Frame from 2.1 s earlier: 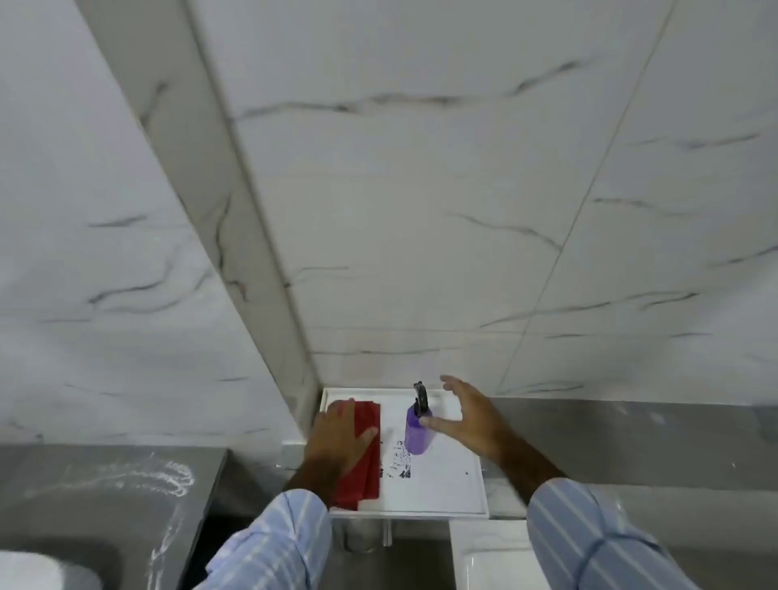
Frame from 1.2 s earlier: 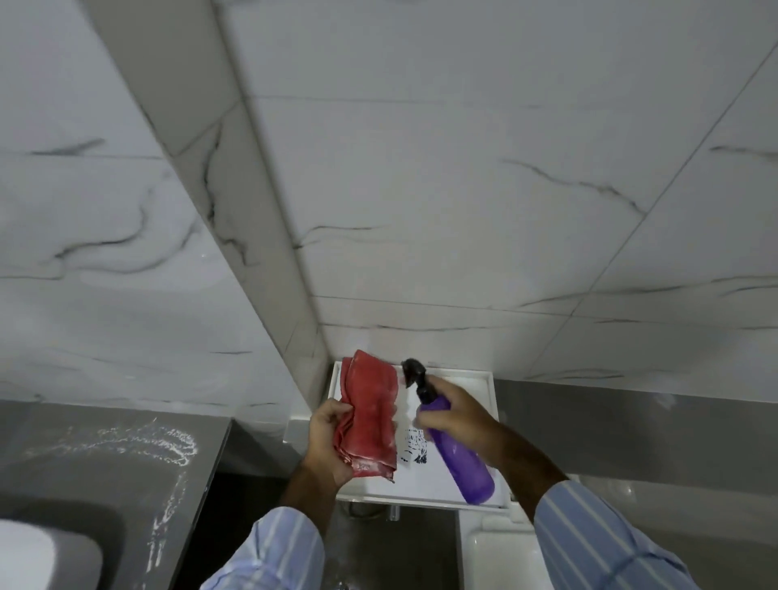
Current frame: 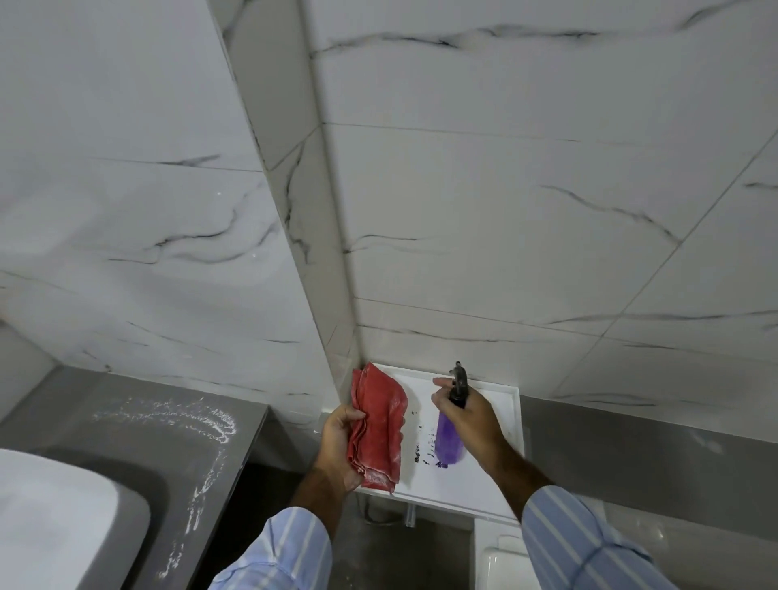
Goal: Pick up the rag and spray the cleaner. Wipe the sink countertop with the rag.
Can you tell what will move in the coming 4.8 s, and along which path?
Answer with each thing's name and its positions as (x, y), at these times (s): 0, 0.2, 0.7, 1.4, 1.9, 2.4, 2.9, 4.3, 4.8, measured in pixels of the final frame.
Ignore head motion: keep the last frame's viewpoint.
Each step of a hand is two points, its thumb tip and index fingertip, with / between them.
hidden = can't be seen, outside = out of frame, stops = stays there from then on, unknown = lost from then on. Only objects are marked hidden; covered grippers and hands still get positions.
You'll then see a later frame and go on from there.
red rag: (378, 427) (374, 431) (372, 450) (146, 423) (74, 405) (72, 432) (119, 401) (179, 440) (180, 513)
left hand: (370, 419)/(391, 417) (366, 425)/(387, 423) (367, 441)/(389, 438) (119, 447)/(129, 439) (33, 419)/(51, 411) (14, 426)/outside (6, 429)/outside (34, 500)/(15, 511) outside
right hand: (434, 395)/(432, 385) (436, 401)/(440, 391) (495, 428)/(510, 420) (183, 403)/(192, 394) (110, 418)/(105, 409) (77, 469)/(63, 447) (108, 418)/(116, 391) (175, 457)/(169, 431) (152, 537)/(156, 499)

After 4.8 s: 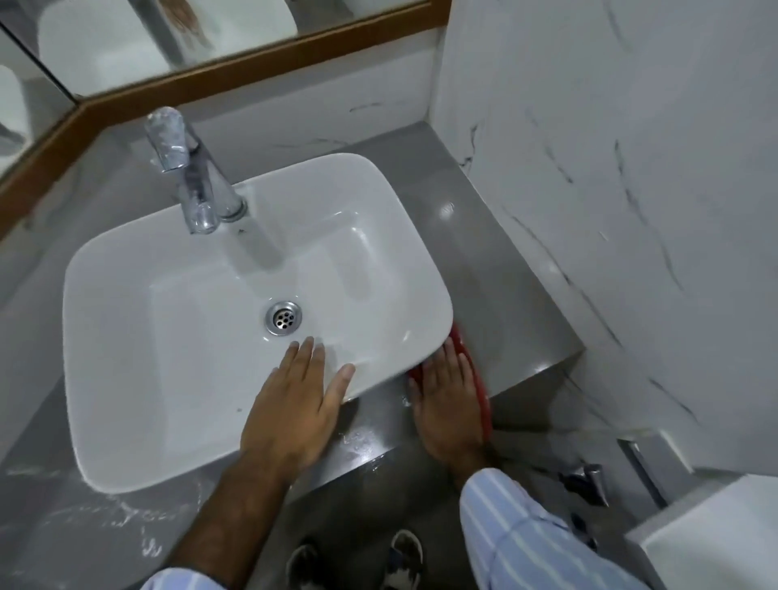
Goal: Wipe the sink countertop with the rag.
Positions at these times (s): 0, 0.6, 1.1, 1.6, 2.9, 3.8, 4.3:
red rag: (459, 377) (349, 435) (322, 450) (290, 466) (83, 455) outside outside
left hand: (346, 370)/(325, 341) (157, 418)/(171, 389) (144, 419)/(165, 389) (126, 414)/(138, 377) outside outside outside
right hand: (423, 369)/(441, 335) (317, 457)/(336, 409) (289, 459)/(326, 424) (256, 473)/(290, 437) (37, 463)/(64, 416) outside outside

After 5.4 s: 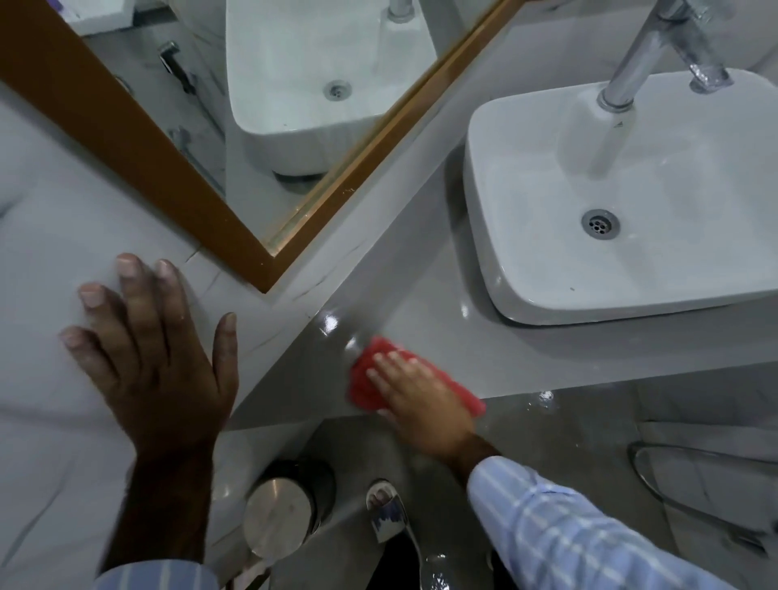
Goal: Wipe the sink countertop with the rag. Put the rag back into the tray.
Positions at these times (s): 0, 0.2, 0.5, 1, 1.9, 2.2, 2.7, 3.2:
red rag: (411, 382) (517, 365) (398, 381) (519, 366) (477, 402) (604, 453) outside outside
left hand: (214, 317)/(136, 269) (219, 319)/(144, 270) (221, 319)/(146, 274) (226, 319)/(151, 274) (450, 375)/(436, 366) (575, 430)/(556, 418) outside outside
right hand: (385, 407)/(381, 368) (492, 372)/(502, 337) (370, 405)/(372, 364) (496, 373)/(510, 348) (501, 436)/(503, 425) (666, 466)/(651, 458) outside outside

